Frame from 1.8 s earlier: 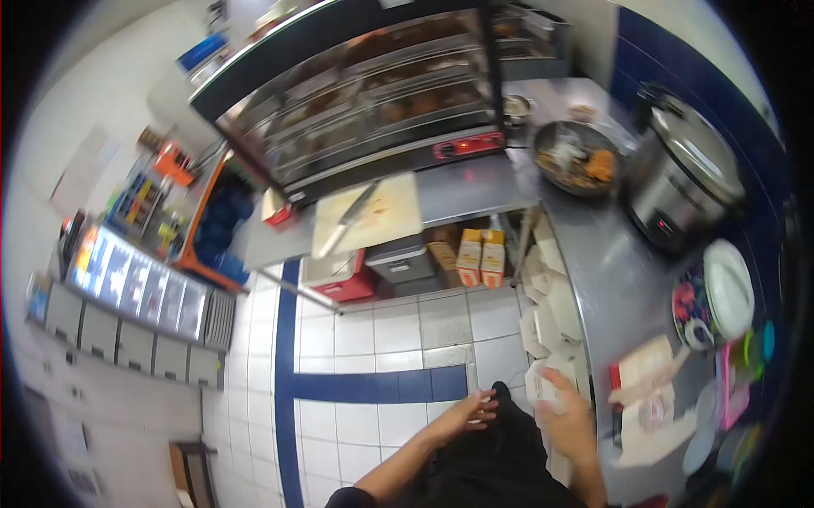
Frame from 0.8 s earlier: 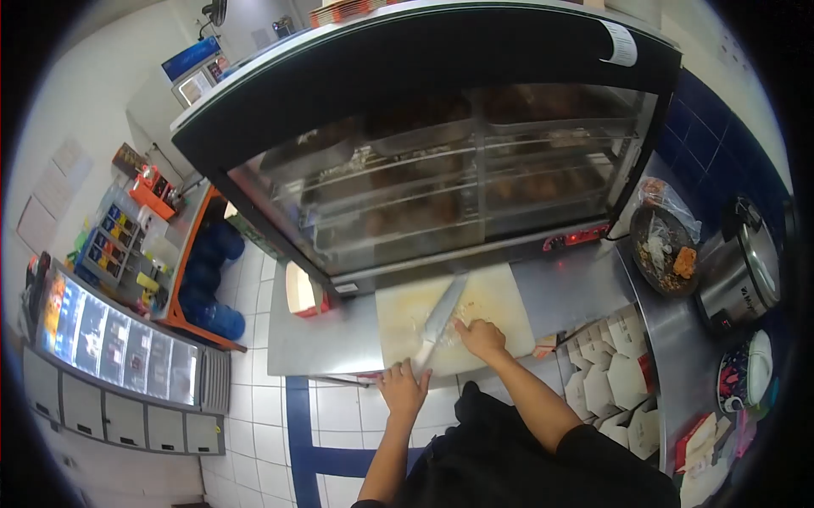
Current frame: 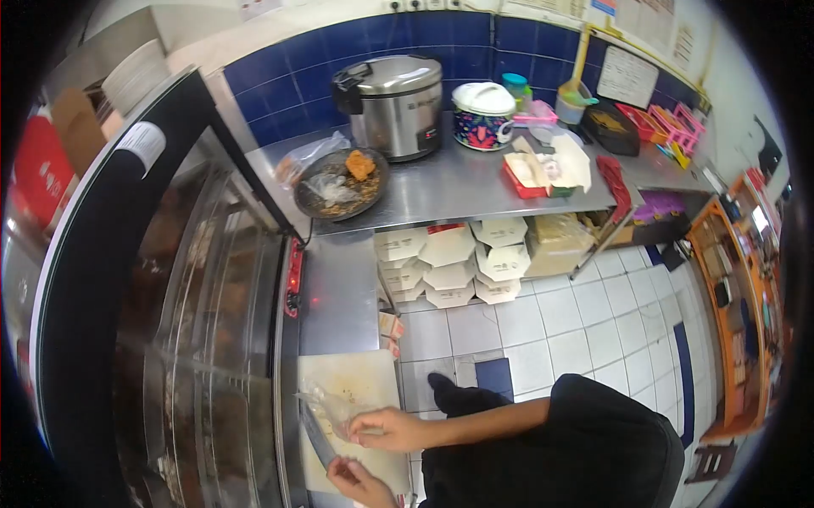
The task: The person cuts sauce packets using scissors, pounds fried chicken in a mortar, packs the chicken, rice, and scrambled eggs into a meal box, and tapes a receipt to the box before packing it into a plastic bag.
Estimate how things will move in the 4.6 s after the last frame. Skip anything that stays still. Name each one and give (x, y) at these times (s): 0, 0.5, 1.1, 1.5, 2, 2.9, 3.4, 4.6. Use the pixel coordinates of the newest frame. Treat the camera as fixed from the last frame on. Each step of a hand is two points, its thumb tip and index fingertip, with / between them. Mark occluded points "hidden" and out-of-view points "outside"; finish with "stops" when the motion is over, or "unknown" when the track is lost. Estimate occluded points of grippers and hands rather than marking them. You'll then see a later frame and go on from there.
piece of fried chicken: (360, 165) (360, 165) (360, 165) (360, 165) (360, 165) (349, 153) (359, 172) (359, 172)
left hand: (347, 457)/(345, 457) (434, 367)/(429, 362) (426, 303)/(424, 301) (400, 225)/(396, 219) (350, 211)/(343, 215) (307, 136)/(314, 141) (339, 136)/(341, 140) (317, 145)/(322, 148)
right hand: (358, 439)/(352, 436) (413, 336)/(394, 352) (387, 254)/(360, 285) (366, 182)/(362, 189) (345, 165)/(340, 162) (356, 137)/(356, 131) (369, 144)/(365, 138) (370, 145)/(368, 142)

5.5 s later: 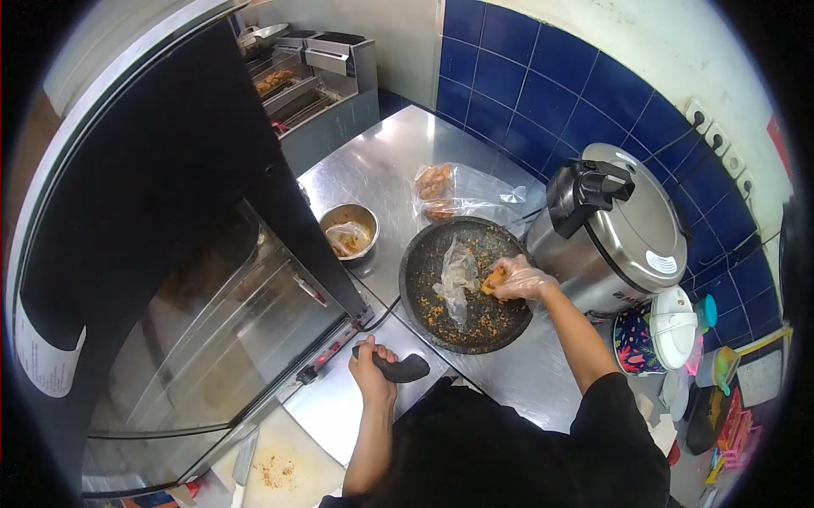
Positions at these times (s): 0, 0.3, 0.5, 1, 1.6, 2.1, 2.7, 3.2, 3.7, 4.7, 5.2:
white-handled kitchen knife: (243, 467) (243, 467) (243, 467) (243, 467) (243, 467) (243, 467) (243, 467) (243, 467) (243, 472) (271, 467) hidden
piece of fried chicken: (495, 279) (490, 283) (483, 282) (489, 279) (504, 290) (643, 423) (623, 454) stops
black stone pestle: (396, 367) (396, 367) (395, 371) (387, 377) (409, 366) (457, 282) (485, 312) (447, 343) (390, 385) hidden hidden
left hand: (367, 337)/(372, 350) (373, 336)/(373, 344) (374, 339)/(374, 346) (365, 346)/(365, 353) (390, 327)/(391, 341) (470, 266)/(469, 270) (557, 357)/(546, 347) (529, 475)/(526, 472) (259, 493)/(248, 488) (292, 503)/(270, 489) outside/(516, 505)
right hand: (505, 297)/(501, 268) (491, 294)/(500, 269) (483, 305)/(490, 257) (485, 296)/(492, 267) (555, 287)/(512, 271) (679, 451)/(672, 418) (653, 458)/(660, 451) (583, 486)/(543, 475) (388, 487)/(358, 476) outside/(314, 487) (633, 474)/(627, 473)

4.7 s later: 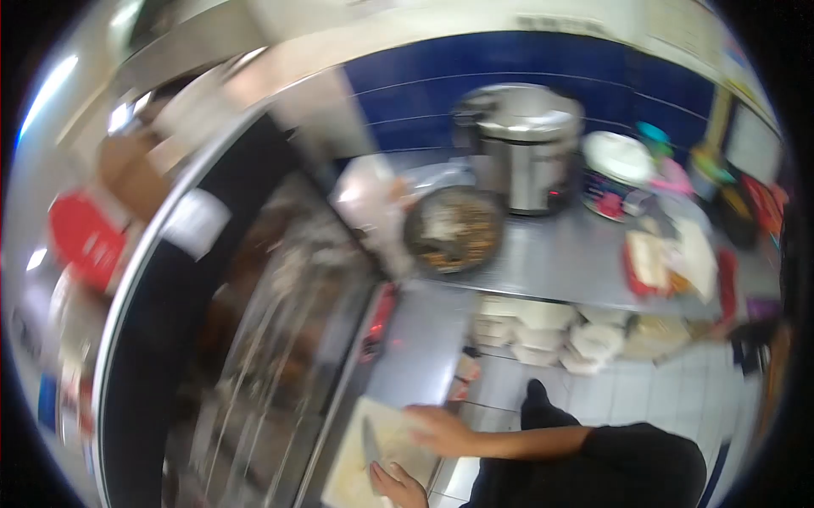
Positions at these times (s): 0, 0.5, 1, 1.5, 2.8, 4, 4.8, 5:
piece of fried chicken: (677, 283) (677, 283) (677, 283) (677, 283) (677, 283) (769, 369) (778, 261) (778, 261)
open paper meal box with wrapped rice: (687, 260) (687, 260) (687, 260) (687, 260) (687, 260) (774, 353) (777, 259) (777, 259)
white paper receipt: hidden hidden (694, 267) (729, 278) (710, 262) hidden hidden hidden
left hand: (398, 464)/(374, 463) (568, 331)/(572, 317) (685, 275)/(675, 264) (724, 293)/(727, 266) (707, 279)/(710, 251) unknown
right hand: (410, 435)/(404, 414) (678, 263)/(674, 268) (696, 264)/(697, 254) (729, 265)/(731, 252) (689, 301)/(683, 312) unknown

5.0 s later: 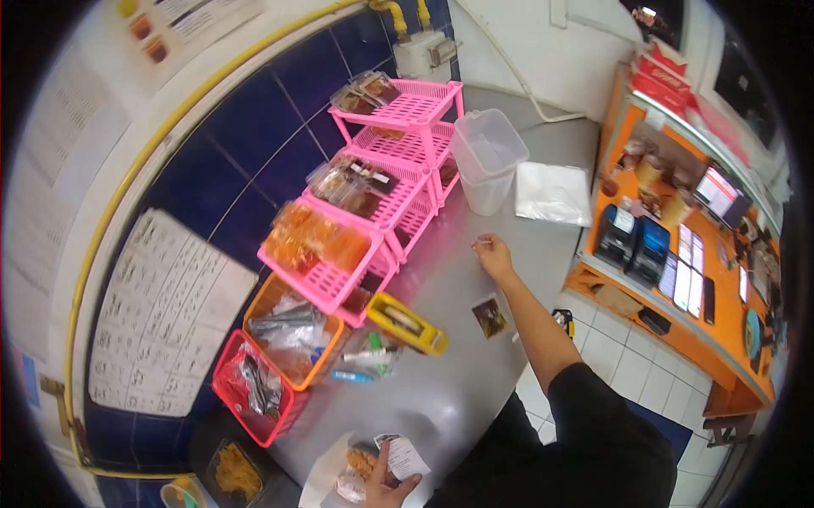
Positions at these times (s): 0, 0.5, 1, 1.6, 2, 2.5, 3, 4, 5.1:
white paper receipt: (404, 457) (460, 323) (469, 308) (464, 380) (442, 360) (437, 376) (436, 359) (425, 359) (422, 365)
brown sauce packet: hidden hidden hidden hidden (465, 216) (473, 280) (471, 299) hidden hidden
left hand: (422, 476)/(392, 441) (473, 359)/(437, 331) (487, 339)/(445, 323) (462, 390)/(446, 388) (446, 367)/(428, 359) (442, 378)/(426, 377) (440, 357)/(424, 354) stops
right hand: (474, 243)/(478, 239) (484, 187)/(485, 185) (434, 169)/(432, 155) (429, 167)/(431, 150) (478, 215)/(472, 221) (486, 284)/(476, 279) (479, 292)/(473, 285) (449, 177)/(453, 175) (442, 175)/(444, 163)

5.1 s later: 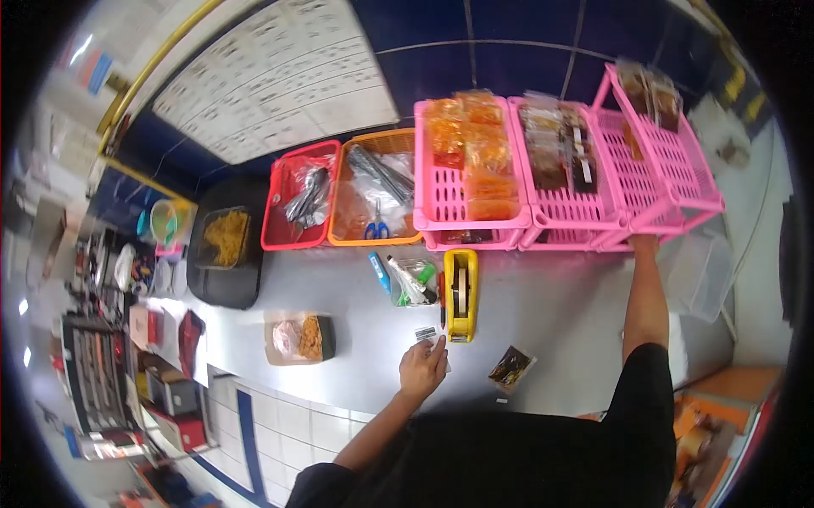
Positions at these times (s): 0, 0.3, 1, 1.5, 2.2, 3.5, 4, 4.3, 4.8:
white paper receipt: (429, 340) (433, 339) (416, 359) (369, 351) (391, 344) stops
brown sauce packet: hidden hidden (545, 345) (437, 381) (404, 345) hidden (288, 322) stops
left hand: (446, 354)/(444, 339) (445, 361)/(437, 345) (420, 366)/(422, 354) (371, 367)/(370, 352) (368, 352)/(364, 341) (243, 329)/(249, 322) (254, 338)/(251, 333) stops
right hand: (626, 228)/(638, 222) (624, 230)/(636, 224) (551, 356)/(554, 334) (424, 375)/(416, 367) (370, 342)/(378, 332) (271, 326)/(267, 317) (296, 216)/(302, 213) (322, 199)/(327, 194) (260, 337)/(260, 328)

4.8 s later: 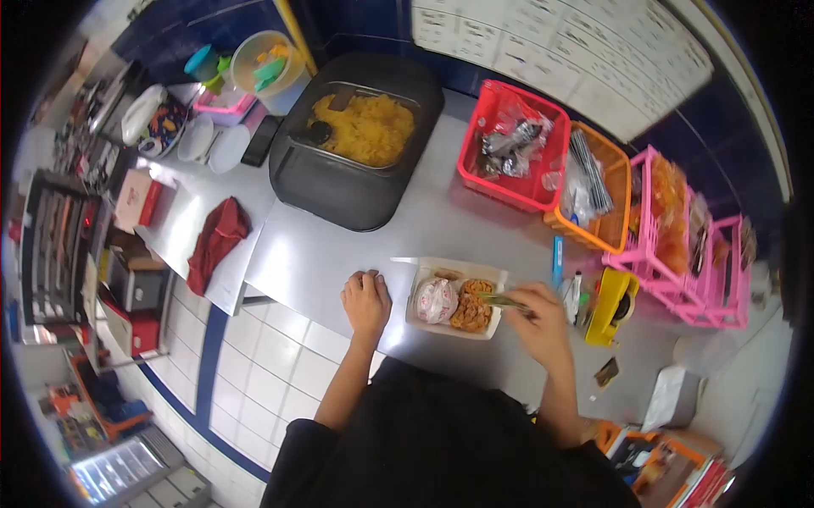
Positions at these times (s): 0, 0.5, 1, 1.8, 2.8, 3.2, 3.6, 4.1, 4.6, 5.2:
small condiment sachet: (504, 301) (458, 278) (447, 278) stops
black mesh food cover: (356, 140) (356, 140) (351, 138) (353, 57) (349, 52) (348, 54) (350, 51) (346, 47) (337, 60) (339, 71)
black serving spoon: (318, 131) (318, 131) (318, 131) (315, 128) (330, 114) (324, 141) (327, 166) (340, 153) (409, 312) (486, 331)
scoop of scrambled eggs: hidden hidden hidden hidden hidden hidden hidden hidden (398, 296) (482, 325)
left hand: (380, 279)/(375, 272) (381, 292)/(379, 289) (311, 220)/(324, 222) (288, 79)/(308, 107) (267, 62)/(291, 78) (267, 65)/(291, 82) (272, 63)/(288, 82) (267, 63)/(286, 87) (253, 78)/(267, 91) (259, 99)/(271, 108)
right hand: (510, 309)/(506, 296) (473, 286)/(472, 282) (448, 300)/(453, 288) (267, 139)/(277, 125) (303, 115)/(308, 110) (301, 138)/(303, 131) (311, 158)/(308, 153) (317, 139)/(320, 143) (410, 327)/(409, 334) (482, 352)/(477, 358)

